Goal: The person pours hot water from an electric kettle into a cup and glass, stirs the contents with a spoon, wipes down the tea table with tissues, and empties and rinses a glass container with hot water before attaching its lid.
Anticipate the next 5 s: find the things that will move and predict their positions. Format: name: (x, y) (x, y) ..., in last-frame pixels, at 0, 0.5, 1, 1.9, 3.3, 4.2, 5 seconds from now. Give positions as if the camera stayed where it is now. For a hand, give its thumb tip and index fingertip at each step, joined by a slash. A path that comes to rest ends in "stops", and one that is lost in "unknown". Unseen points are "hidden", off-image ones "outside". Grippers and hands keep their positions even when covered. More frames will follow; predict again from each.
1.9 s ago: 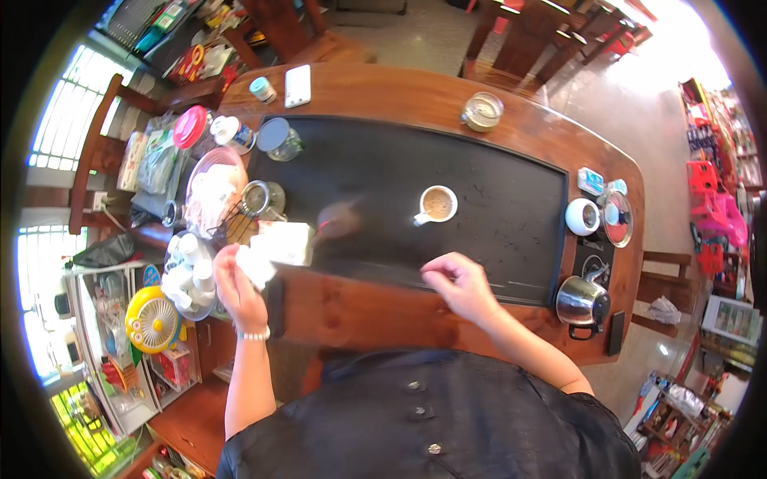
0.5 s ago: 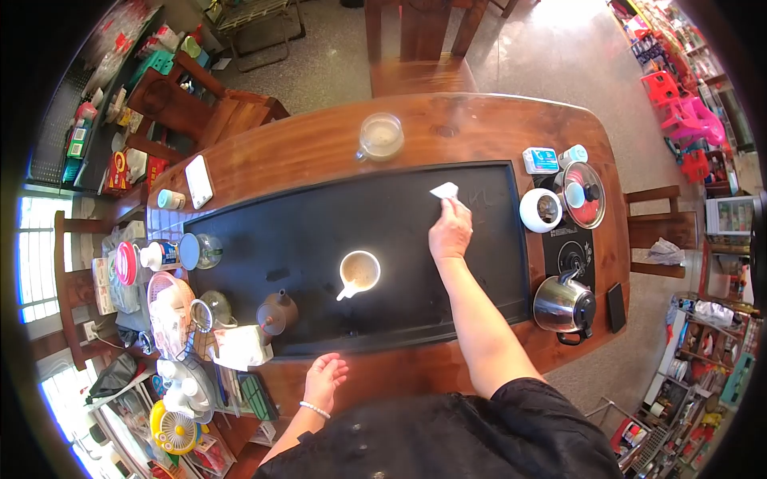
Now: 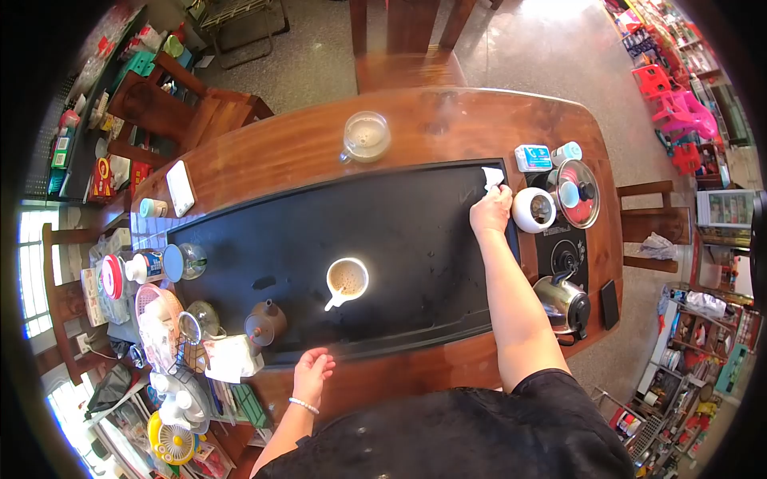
white cup with spoon: (346, 279) (346, 279) (346, 279) (348, 279) (303, 379) (307, 387) (303, 382)
white tissue: (493, 178) (493, 176) (489, 146) (442, 181) (414, 219) (250, 265) (248, 310)
left hand: (324, 354)/(325, 351) (328, 310)/(323, 299) (328, 316)/(324, 302) (341, 304)/(345, 300) (306, 399)/(311, 394) stops
right hand: (488, 198)/(495, 187) (491, 188)/(498, 179) (497, 143)/(499, 138) (448, 193)/(447, 185) (417, 231)/(413, 223) (257, 253)/(253, 252) (252, 303)/(252, 305)

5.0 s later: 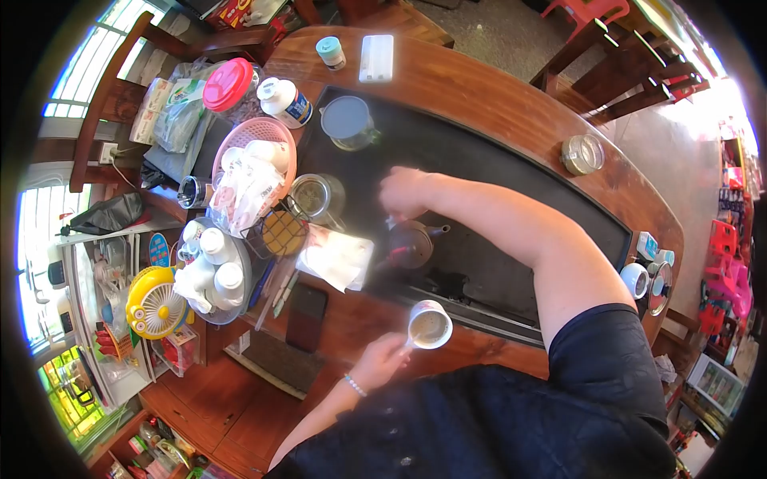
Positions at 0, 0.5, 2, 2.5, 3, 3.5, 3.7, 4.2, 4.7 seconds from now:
white cup with spoon: (428, 326) (428, 327) (433, 333) (434, 336) (440, 336) (451, 336) stops
white tissue: (392, 220) (455, 230) (477, 243) (442, 228) (542, 270) (606, 256) (578, 260) (570, 252) (593, 269)
left hand: (408, 350)/(413, 346) (409, 351)/(412, 349) (416, 356)/(419, 353) (417, 358)/(419, 357) (422, 358)/(426, 355) (432, 356)/(434, 354) (437, 357)/(439, 355) unknown
right hand: (405, 217)/(401, 218) (469, 225)/(463, 229) (487, 251)/(483, 242) (453, 231)/(447, 228) (550, 278)/(542, 274) (607, 261)/(607, 257) (578, 269)/(579, 266) (571, 263)/(569, 257) (597, 277)/(596, 271)

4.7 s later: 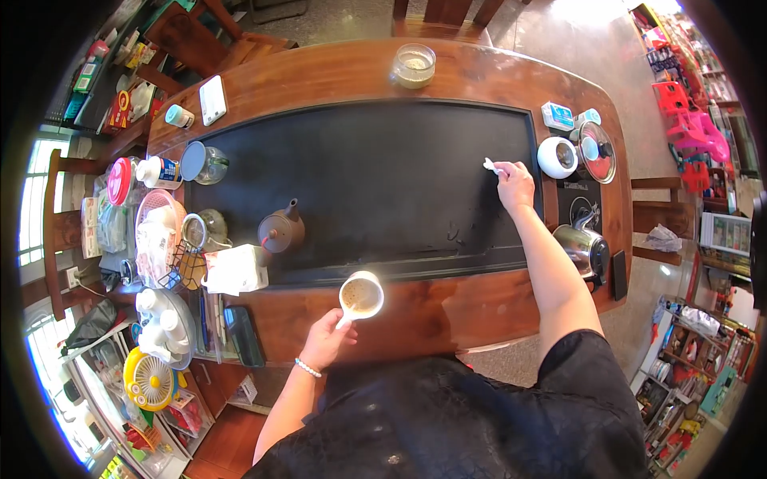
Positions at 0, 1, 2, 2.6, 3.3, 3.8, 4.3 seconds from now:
white cup with spoon: (361, 295) (346, 306) (344, 313) (354, 310) (360, 302) stops
white tissue: (491, 166) (431, 231) (307, 266) (391, 258) (372, 251) (470, 235) (386, 247)
left hand: (348, 321)/(353, 317) (335, 332)/(340, 329) (334, 338)/(340, 338) (342, 336)/(347, 334) (348, 327)/(353, 324) stops
right hand: (501, 171)/(497, 166) (435, 243)/(432, 228) (319, 267)/(314, 266) (407, 256)/(400, 257) (388, 253)/(381, 253) (481, 239)/(479, 237) (398, 248)/(392, 240)

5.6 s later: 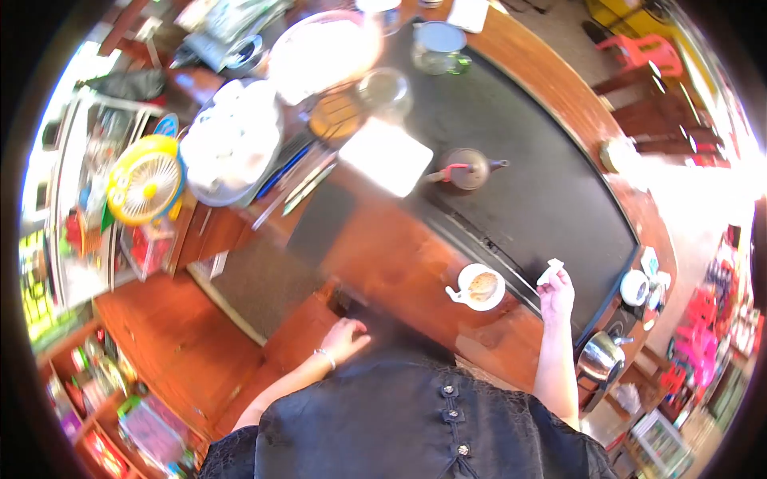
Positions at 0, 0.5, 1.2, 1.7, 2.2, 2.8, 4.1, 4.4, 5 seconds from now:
white tissue: (550, 271) (543, 273) (443, 389) hidden hidden hidden hidden hidden hidden
left hand: (368, 340)/(362, 331) (364, 318)/(361, 307) (326, 301)/(323, 277) (325, 337)/(328, 337) (321, 368)/(324, 367) (304, 307)/(306, 304) (334, 280)/(324, 263) (348, 339)/(351, 335) (393, 254)/(398, 235)
right hand: (552, 273)/(553, 263) (552, 275)/(551, 271) (445, 391)/(444, 385) (435, 351)/(433, 350) (396, 389)/(400, 389) (396, 389)/(401, 386) (439, 364)/(439, 361) (450, 371)/(450, 367) (453, 397)/(454, 392)

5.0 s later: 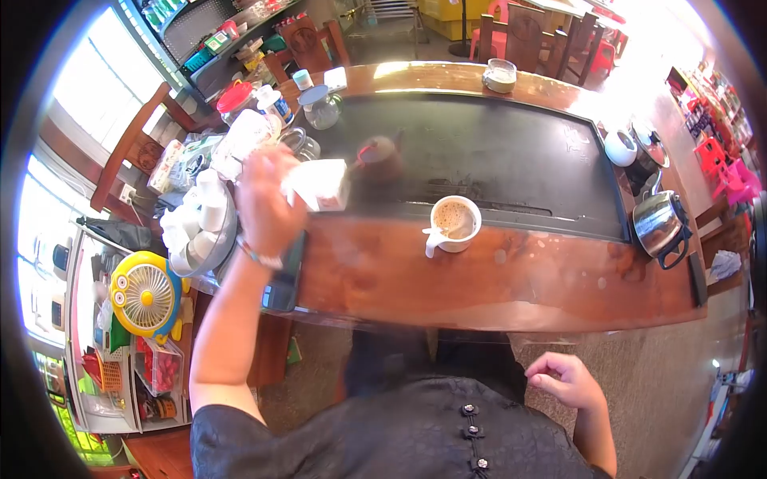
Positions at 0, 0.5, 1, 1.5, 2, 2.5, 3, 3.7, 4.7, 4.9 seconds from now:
white cup with spoon: (454, 223) (454, 223) (454, 223) (454, 223) (451, 222) (453, 221) (408, 214) (336, 236) stops
white tissue: (295, 183) (326, 241) (324, 227) (336, 279) (581, 263) (627, 273) (663, 277) (613, 246) (522, 254) (597, 268)
left hand: (299, 179)/(296, 163) (357, 312)/(360, 302) (284, 291)/(262, 267) (296, 287)/(272, 266) (425, 258)/(420, 240) (436, 244)/(440, 244) (385, 236)/(393, 233) (316, 259)/(321, 255) (315, 263)/(321, 261) (320, 256)/(325, 258)
right hand: (532, 382)/(531, 376) (332, 264)/(332, 244) (329, 254)/(334, 221) (356, 323)/(347, 286) (586, 293)/(590, 272) (591, 230)/(594, 223) (648, 267)/(653, 268) (615, 250)/(619, 250) (502, 276)/(504, 276) (594, 261)/(592, 260)

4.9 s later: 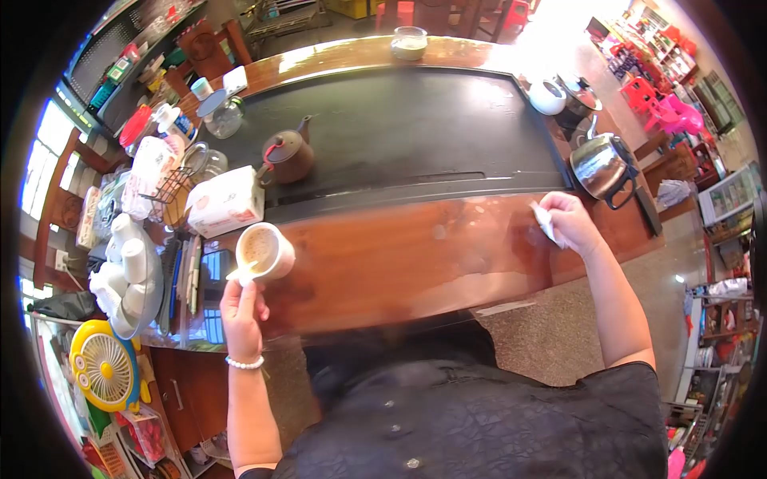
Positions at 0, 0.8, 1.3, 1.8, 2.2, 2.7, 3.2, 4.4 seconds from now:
white tissue: (545, 223) (449, 197) (422, 260) (620, 303) (568, 309) (643, 242) (635, 208) (499, 159)
left hand: (248, 281)/(254, 281) (238, 340)/(231, 329) (279, 331)/(278, 326) (381, 314)/(385, 309) (562, 324)/(561, 319) (531, 291)/(533, 284) (497, 290)/(500, 291) (382, 304)/(381, 307)
right hand: (540, 216)/(539, 216) (462, 208)/(450, 201) (429, 310)/(422, 311) (637, 296)/(632, 285) (583, 297)/(584, 288) (648, 246)/(648, 244) (639, 211)/(636, 210) (515, 162)/(514, 162)

